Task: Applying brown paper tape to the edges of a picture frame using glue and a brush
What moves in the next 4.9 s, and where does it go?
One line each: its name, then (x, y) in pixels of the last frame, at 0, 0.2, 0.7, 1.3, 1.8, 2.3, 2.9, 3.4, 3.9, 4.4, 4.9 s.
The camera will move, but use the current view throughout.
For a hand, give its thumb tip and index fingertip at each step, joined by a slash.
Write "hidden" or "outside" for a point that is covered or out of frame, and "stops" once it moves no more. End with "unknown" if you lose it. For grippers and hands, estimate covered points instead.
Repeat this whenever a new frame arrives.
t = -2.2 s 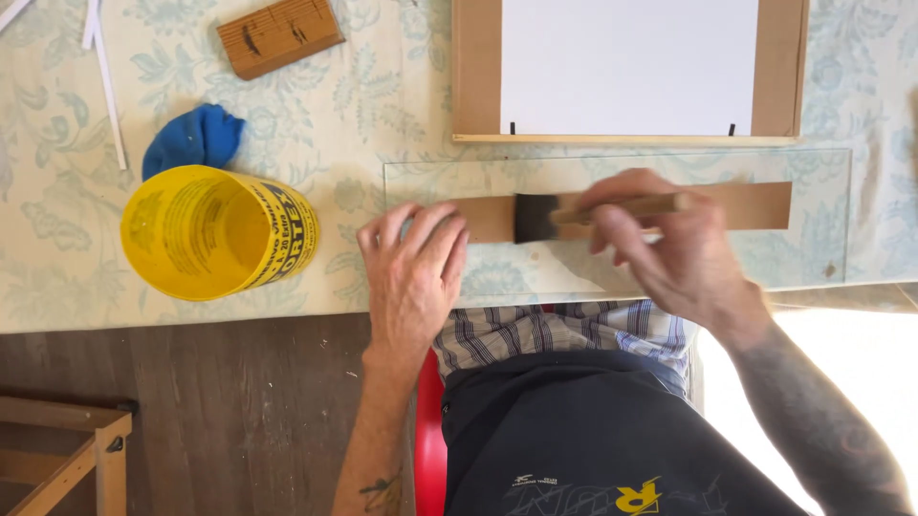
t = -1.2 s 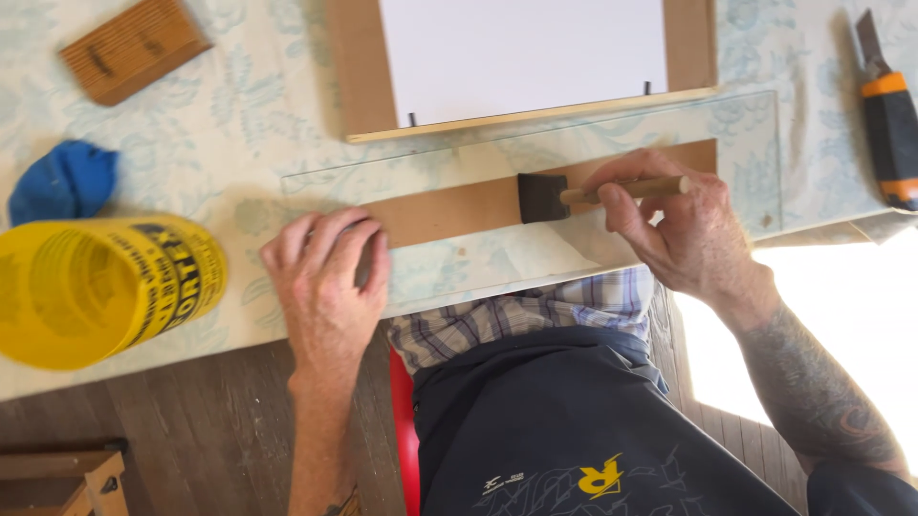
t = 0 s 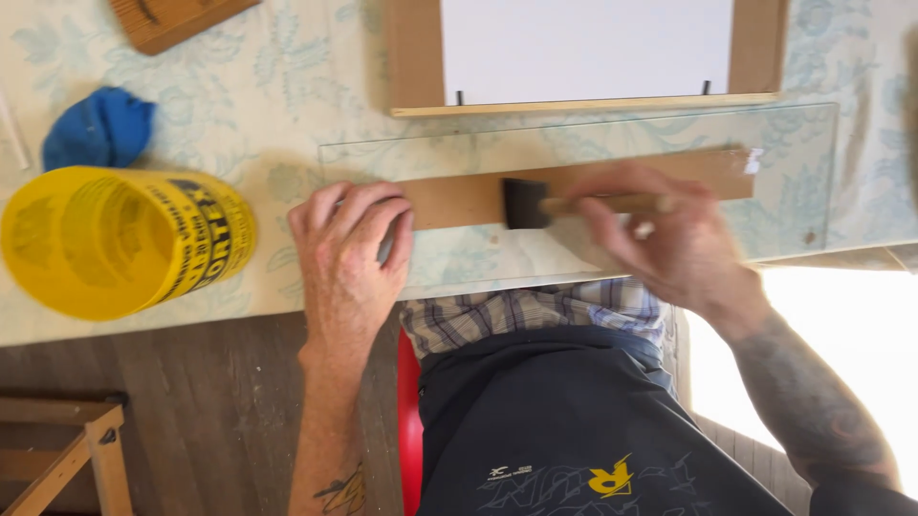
foam brush with wooden handle: (574, 205) (733, 198) (620, 208) outside (484, 211) (432, 200) (151, 189) (97, 227) (100, 212) stops
brown paper tape strip: (556, 189) (578, 188) (580, 185) (581, 193) (554, 204) (572, 207) (546, 199) (579, 192) (616, 185) (635, 183) (672, 189)
left hand: (413, 212)/(405, 203) (415, 212)/(412, 208) (421, 212)/(417, 204) (420, 208)/(409, 202) (650, 251)/(592, 214) (651, 252)/(588, 208) (584, 229)/(577, 200) (597, 244)/(619, 229) (585, 201)/(602, 177) (583, 197)/(603, 177) (487, 216)/(483, 171)
right hand: (579, 210)/(561, 200) (771, 195)/(747, 192) (642, 221)/(615, 203) outside (466, 238)/(499, 205) (402, 228)/(415, 208) (16, 238)/(99, 202) (82, 273)/(81, 196) (665, 228)/(696, 174) (787, 190)/(781, 176) (824, 212)/(829, 165)

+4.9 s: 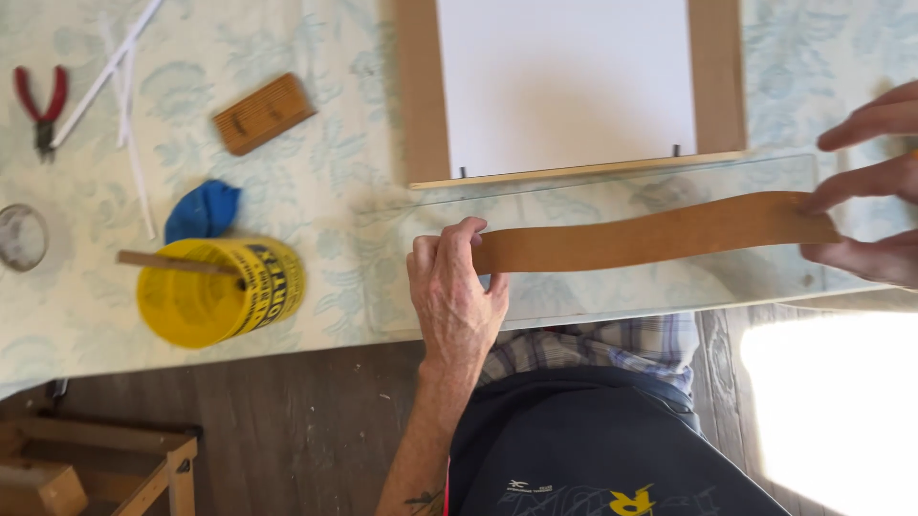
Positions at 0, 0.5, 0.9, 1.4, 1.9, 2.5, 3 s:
brown paper tape strip: (653, 236) (591, 167) (573, 143) (569, 155) stops
left hand: (492, 264)/(481, 228) (417, 201)/(402, 153) (426, 172)/(412, 116) (422, 175)/(409, 122) (425, 179)/(414, 126) (420, 180)/(409, 127) (418, 180)/(407, 127)
right hand: (807, 254)/(809, 209) (775, 141)/(787, 137) (752, 140)/(766, 143) (737, 147)/(757, 145) (736, 151)/(752, 151) stops

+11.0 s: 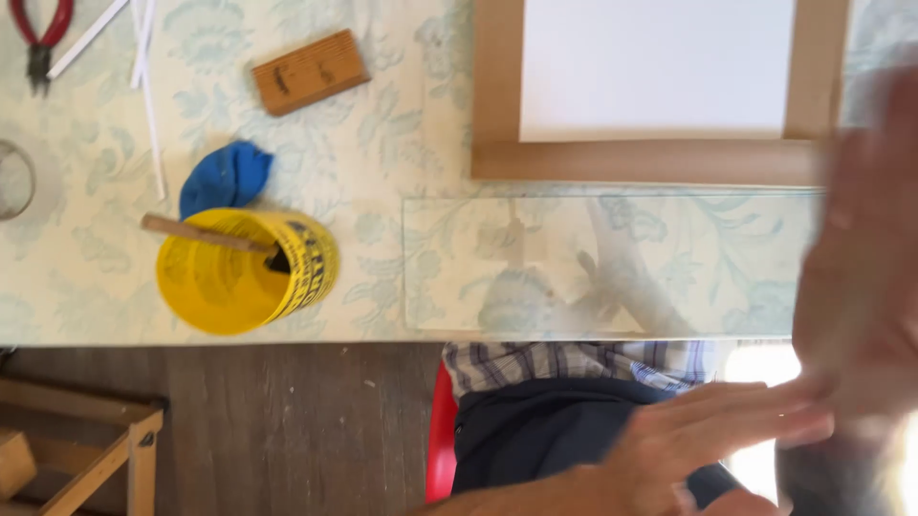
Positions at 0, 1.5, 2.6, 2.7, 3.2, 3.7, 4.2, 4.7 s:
left hand: (772, 486)/(794, 394) (506, 211)/(511, 169) (637, 324)/(635, 253) (756, 423)/(772, 306) (549, 239)/(474, 171) (448, 149)/(433, 118) (508, 210)/(472, 155) (470, 151)/(429, 95)

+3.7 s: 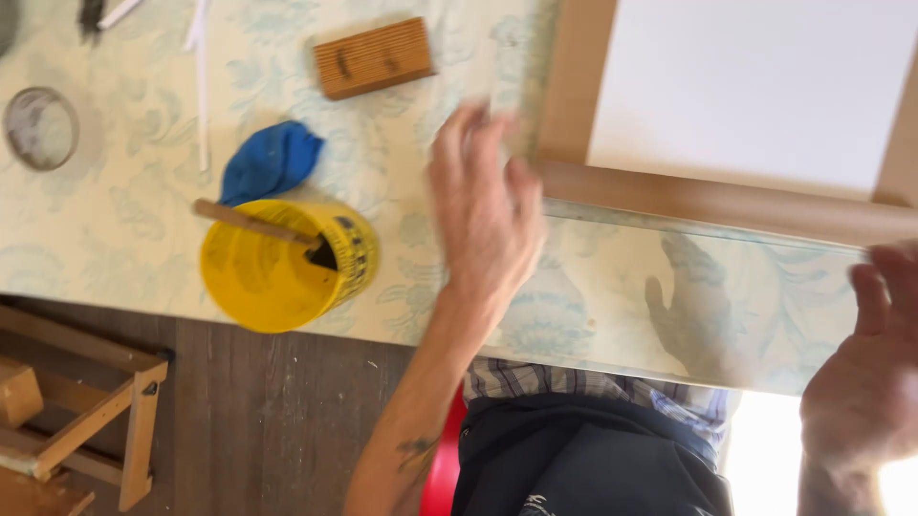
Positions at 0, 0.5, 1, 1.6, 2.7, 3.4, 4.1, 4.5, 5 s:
left hand: (519, 162)/(511, 129) (570, 235)/(542, 171) (538, 165)/(505, 100) (514, 184)/(499, 159) (520, 201)/(517, 183) (526, 189)/(534, 188) (526, 193)/(535, 191) (528, 193)/(530, 190) (523, 196)/(516, 187)
right hand: outside/(893, 282) (876, 326)/outside (899, 299)/outside (696, 287)/(720, 260) (555, 196)/(561, 188) (765, 237)/(779, 223) (904, 257)/outside (877, 251)/(891, 247) (630, 214)/(636, 201)

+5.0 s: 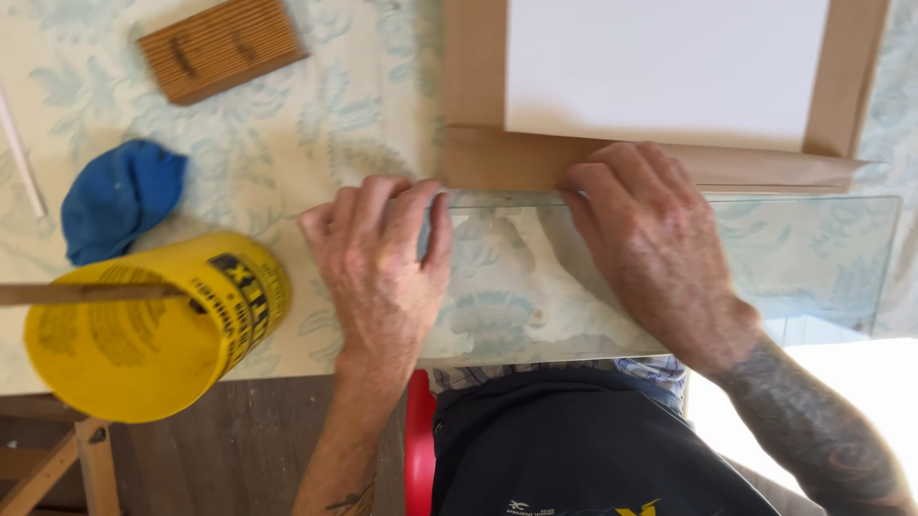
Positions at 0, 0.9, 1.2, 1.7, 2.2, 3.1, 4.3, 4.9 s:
blue cloth: (122, 198) (122, 198) (122, 198) (121, 187) (314, 121) (597, 333) (511, 204) (507, 210)
left hand: (446, 194)/(434, 188) (430, 207)/(425, 198) (444, 209)/(434, 191) (245, 113)/(186, 102) (283, 201)/(260, 179) (559, 368)/(556, 315) (537, 322)/(523, 287) (527, 307)/(521, 276)
right hand: (567, 195)/(572, 180) (470, 204)/(453, 145) (475, 241)/(468, 167) (499, 274)/(489, 214) (618, 266)/(618, 143) (717, 396)/(615, 295) (522, 185)/(475, 177) (529, 182)/(477, 172)

